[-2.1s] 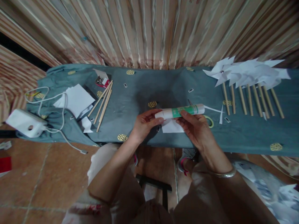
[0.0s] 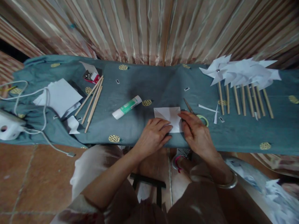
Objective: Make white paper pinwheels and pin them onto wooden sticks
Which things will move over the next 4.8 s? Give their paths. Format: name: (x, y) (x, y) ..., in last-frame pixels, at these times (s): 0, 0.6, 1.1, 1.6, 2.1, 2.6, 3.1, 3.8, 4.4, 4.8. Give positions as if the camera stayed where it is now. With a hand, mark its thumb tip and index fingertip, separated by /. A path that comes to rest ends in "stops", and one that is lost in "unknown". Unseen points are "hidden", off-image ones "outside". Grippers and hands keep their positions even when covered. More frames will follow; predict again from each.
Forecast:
left hand: (173, 137)/(172, 129) (168, 134)/(169, 132) (167, 138)/(168, 138) (168, 139)/(172, 135) (169, 140)/(171, 138) (170, 139)/(171, 137) (169, 139)/(171, 137) (168, 138)/(171, 135) (170, 141)/(168, 136) (167, 139)/(167, 137)
right hand: (184, 123)/(176, 115) (185, 130)/(177, 125) (174, 133)/(171, 133) (172, 131)/(171, 132) (173, 131)/(172, 133) (172, 131)/(173, 133) (173, 132)/(169, 129) (185, 130)/(177, 119) (182, 132)/(174, 125) (185, 134)/(175, 127)

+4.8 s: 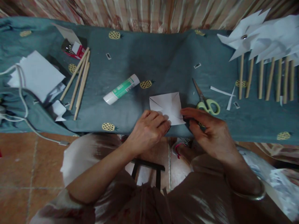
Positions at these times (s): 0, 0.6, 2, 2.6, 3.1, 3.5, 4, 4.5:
left hand: (169, 128)/(169, 125) (168, 132)/(169, 129) (167, 132)/(170, 129) (167, 133)/(169, 129) (167, 131)/(168, 130) (167, 131)/(169, 127) (157, 118)/(162, 114) (169, 126)/(169, 122)
right hand: (190, 122)/(179, 113) (178, 121)/(173, 122) (172, 117)/(170, 118) (172, 120)/(167, 119) (171, 122)/(163, 120) (187, 112)/(178, 102) (186, 115)/(176, 108) (187, 119)/(176, 111)

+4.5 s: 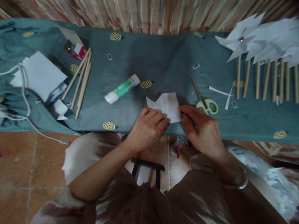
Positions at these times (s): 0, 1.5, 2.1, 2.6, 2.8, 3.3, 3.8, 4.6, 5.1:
left hand: (168, 125)/(169, 121) (168, 129)/(167, 127) stops
right hand: (187, 117)/(176, 110) (177, 119)/(174, 119) (171, 115)/(169, 118) (171, 116)/(169, 118) (171, 116)/(168, 118) (172, 117)/(168, 118) (171, 118)/(164, 116) (176, 122)/(164, 116) (172, 122)/(162, 116)

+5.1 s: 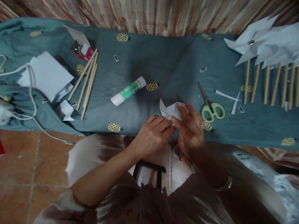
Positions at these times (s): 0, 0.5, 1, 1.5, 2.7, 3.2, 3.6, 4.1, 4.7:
left hand: (174, 133)/(174, 130) (171, 132)/(174, 127) (161, 120)/(163, 117) (171, 130)/(170, 126) (170, 129)/(169, 128) (171, 134)/(169, 132) (174, 136)/(178, 131) (173, 134)/(176, 130) (173, 134)/(175, 130)
right hand: (178, 126)/(169, 119) (193, 118)/(184, 106) (192, 116)/(185, 108) (179, 124)/(166, 114) (186, 125)/(181, 120) (180, 125)/(179, 125) (180, 124)/(179, 126) (178, 122)/(178, 125) (178, 122)/(178, 125)

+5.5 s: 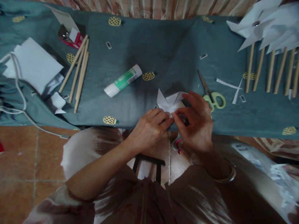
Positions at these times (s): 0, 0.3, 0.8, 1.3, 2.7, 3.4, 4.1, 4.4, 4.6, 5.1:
left hand: (170, 125)/(172, 121) (170, 125)/(173, 121) (171, 125)/(171, 122) (170, 125)/(172, 121) (156, 98)/(156, 95) (170, 105)/(166, 96) (174, 107)/(170, 96) (176, 106)/(171, 94) (175, 107)/(170, 95) (173, 103)/(168, 91)
right hand: (176, 113)/(174, 116) (175, 115)/(171, 113) (176, 117)/(168, 112) (175, 117)/(168, 112) (179, 112)/(172, 110) (166, 120)/(167, 107) (178, 123)/(170, 105) (182, 125)/(170, 106) (187, 122)/(171, 105) (188, 105)/(194, 85)

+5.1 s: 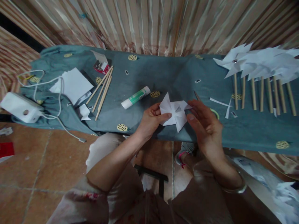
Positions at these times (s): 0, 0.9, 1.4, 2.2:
white paper square for a pinwheel: (174, 113) (173, 107) (171, 107) (169, 108)
left hand: (175, 115)/(171, 106) (174, 109)/(169, 99) stops
right hand: (186, 117)/(190, 102) (175, 109)/(184, 99) (173, 108)/(182, 98) (170, 109)/(176, 104)

